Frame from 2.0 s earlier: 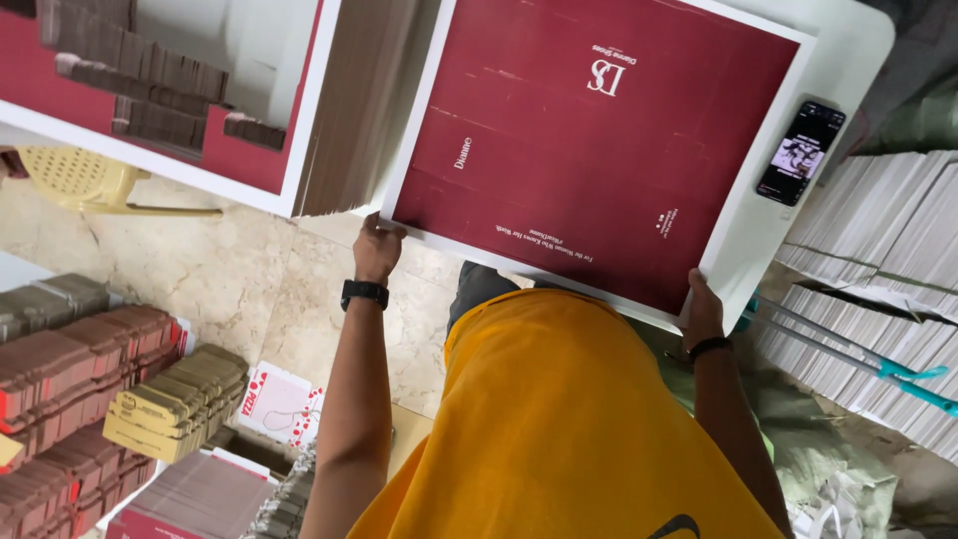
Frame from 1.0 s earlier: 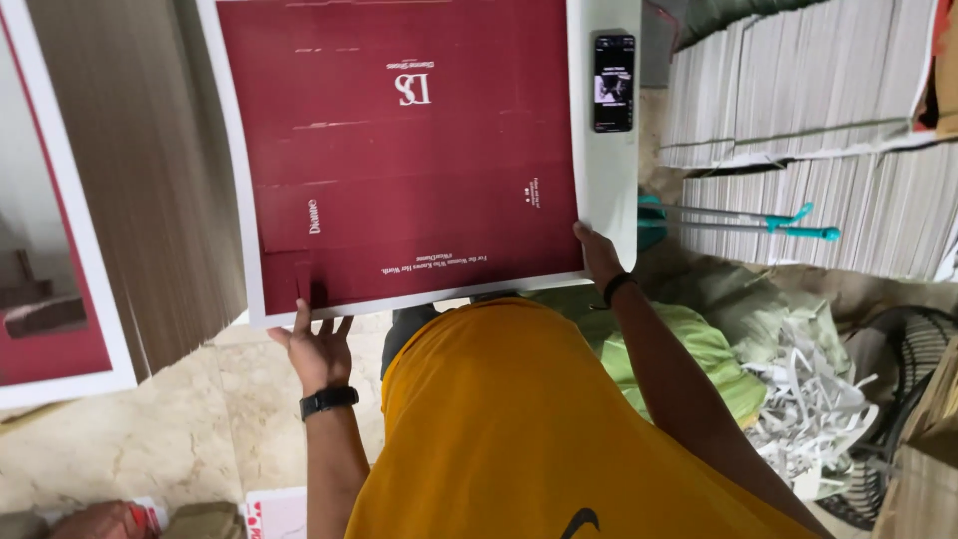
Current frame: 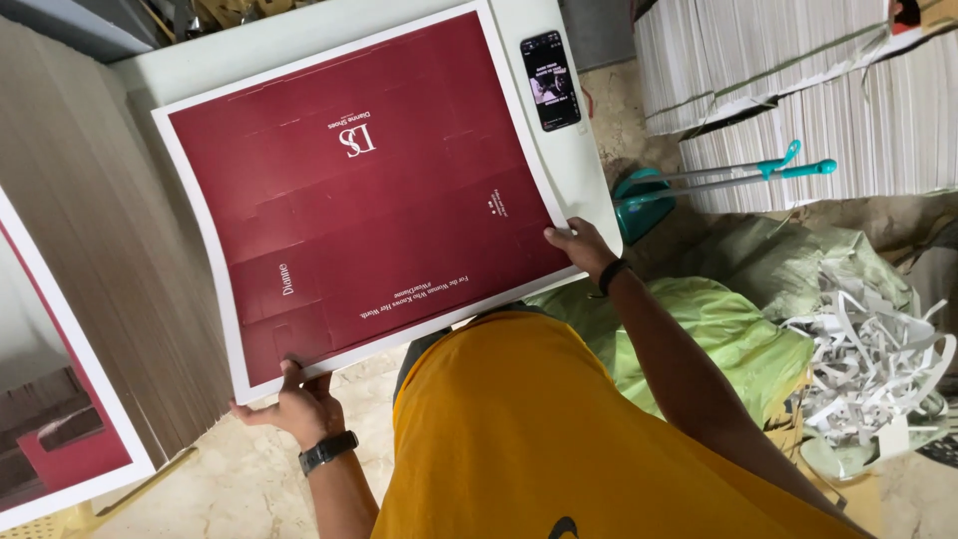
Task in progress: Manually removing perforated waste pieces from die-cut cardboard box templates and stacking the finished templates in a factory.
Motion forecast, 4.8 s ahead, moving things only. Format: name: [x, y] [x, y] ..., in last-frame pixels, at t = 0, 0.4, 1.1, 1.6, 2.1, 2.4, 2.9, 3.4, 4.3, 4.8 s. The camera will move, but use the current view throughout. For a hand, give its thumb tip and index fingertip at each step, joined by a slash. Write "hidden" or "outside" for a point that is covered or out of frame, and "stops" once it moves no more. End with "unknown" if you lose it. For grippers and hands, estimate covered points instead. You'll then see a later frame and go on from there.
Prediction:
bunch of maroon die-cut cardboard sheets: [377, 199] [385, 202] [394, 208] [390, 205] [390, 229] [395, 229] [383, 229] [380, 230] [391, 213] [383, 211]
left hand: [302, 366]/[236, 398] [322, 370]/[293, 387] [345, 391]/[324, 400] [342, 394]/[319, 399] [415, 357]/[400, 360] [431, 329]/[422, 339] [451, 351]/[443, 349] [482, 346]/[469, 347] [521, 298]/[531, 226] [535, 310]/[521, 226]
right hand: [547, 229]/[562, 230] [554, 233]/[572, 218] [578, 267]/[577, 213] [557, 246]/[583, 201] [557, 282]/[572, 283] [551, 282]/[574, 268] [465, 323]/[421, 263] [593, 271]/[597, 276] [586, 284]/[563, 305] [552, 292]/[558, 320]

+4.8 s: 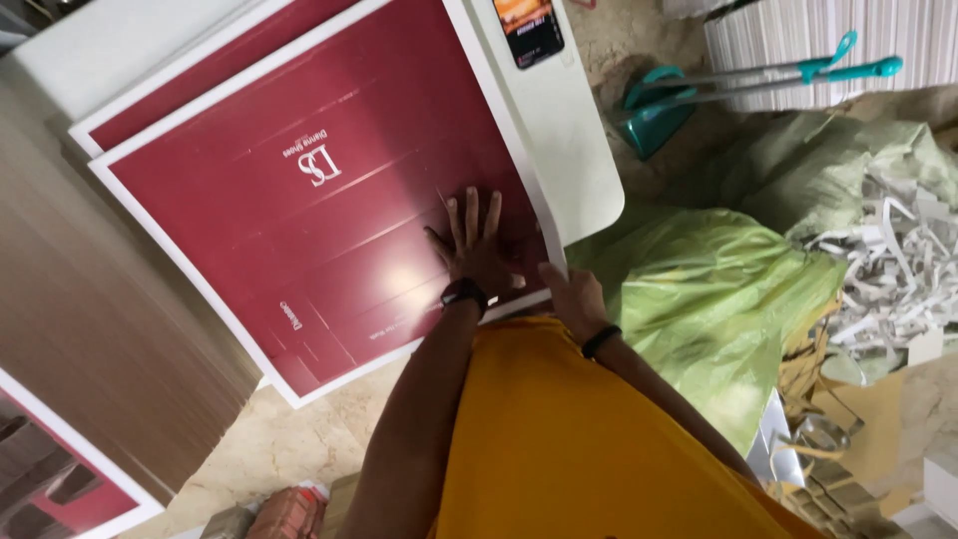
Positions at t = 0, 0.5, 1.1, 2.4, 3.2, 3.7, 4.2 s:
left hand: [523, 280]/[496, 191] [517, 271]/[496, 187] [517, 265]/[490, 190] [515, 235]/[493, 188] [478, 182]/[392, 106] [482, 173]/[387, 104] [483, 170]/[384, 105]
right hand: [539, 261]/[550, 286] [547, 259]/[555, 277] [513, 238]/[528, 239] [500, 254]/[524, 263] [487, 144]/[507, 153] [491, 142]/[503, 137] [495, 143]/[502, 144]

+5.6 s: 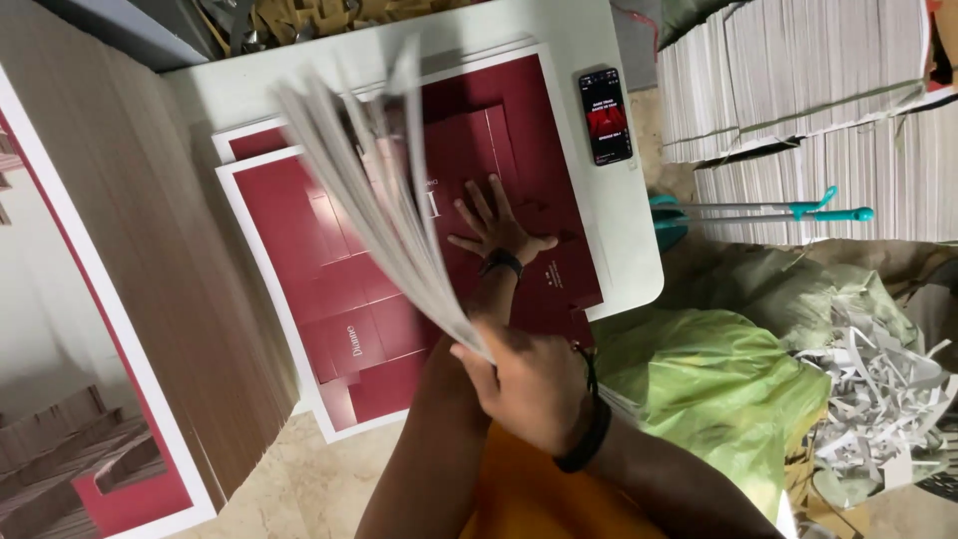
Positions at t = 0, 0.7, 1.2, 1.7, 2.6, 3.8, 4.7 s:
bunch of maroon die-cut cardboard sheets: [412, 255] [435, 262] [424, 269] [450, 263] [438, 269] [434, 249] [436, 265]
left hand: [559, 245]/[489, 179] [299, 246]/[262, 256] [280, 239]/[271, 246] [297, 238]/[270, 258] [292, 266]/[279, 283] [308, 277]/[298, 298] [341, 370]/[318, 377]
right hand: [466, 345]/[477, 322] [561, 286]/[573, 277] [569, 369]/[585, 360] [588, 241]/[597, 231] [339, 237]/[360, 258] [327, 239]/[342, 254] [337, 405]/[377, 420]

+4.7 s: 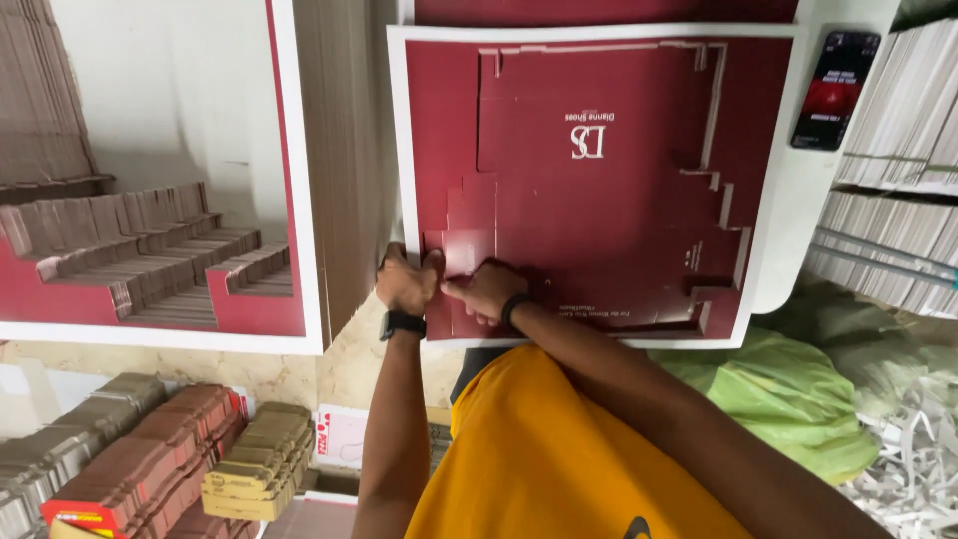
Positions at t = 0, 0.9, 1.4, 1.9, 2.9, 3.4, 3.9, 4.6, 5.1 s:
left hand: [439, 256]/[412, 254] [438, 267]/[412, 258] [436, 188]/[410, 204] [471, 205]/[447, 222] [455, 317]/[436, 323] [489, 322]/[483, 319] [485, 326]/[456, 319] [449, 311]/[438, 324] [453, 309]/[443, 328]
right hand: [438, 290]/[468, 319] [450, 273]/[464, 302] [453, 218]/[482, 244] [461, 217]/[479, 236] [466, 316]/[500, 329] [464, 323]/[500, 332] [472, 317]/[495, 311] [463, 323]/[499, 316] [473, 313]/[497, 315]

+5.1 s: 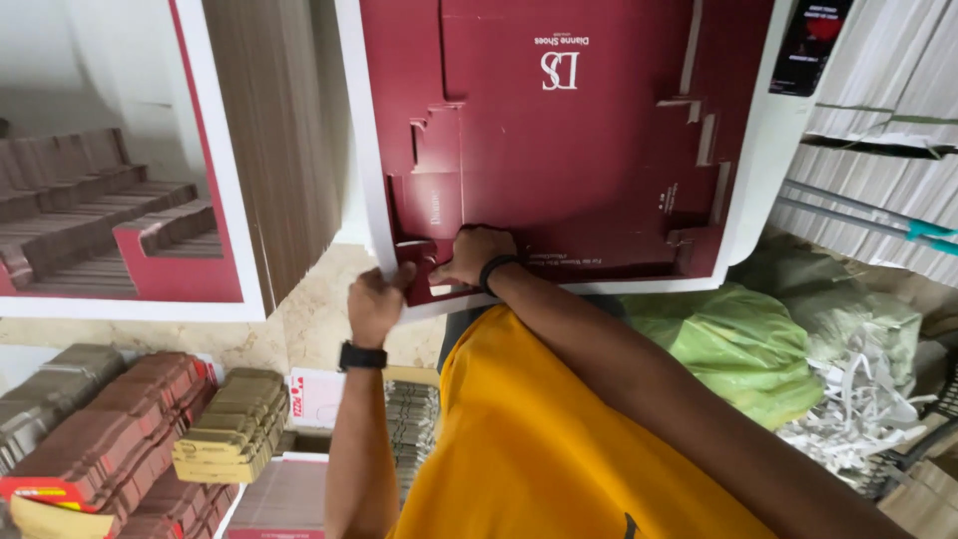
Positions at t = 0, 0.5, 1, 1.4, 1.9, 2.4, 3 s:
left hand: [409, 273]/[400, 293] [424, 282]/[405, 302] [408, 269]/[378, 266] [395, 187]/[356, 199] [378, 166]/[388, 189] [399, 202]/[396, 217] [384, 177]/[390, 206]
right hand: [430, 277]/[456, 277] [440, 280]/[448, 270] [434, 282]/[452, 282] [438, 162]/[453, 190] [422, 155]/[448, 186] [431, 163]/[443, 186] [688, 238]/[720, 206]

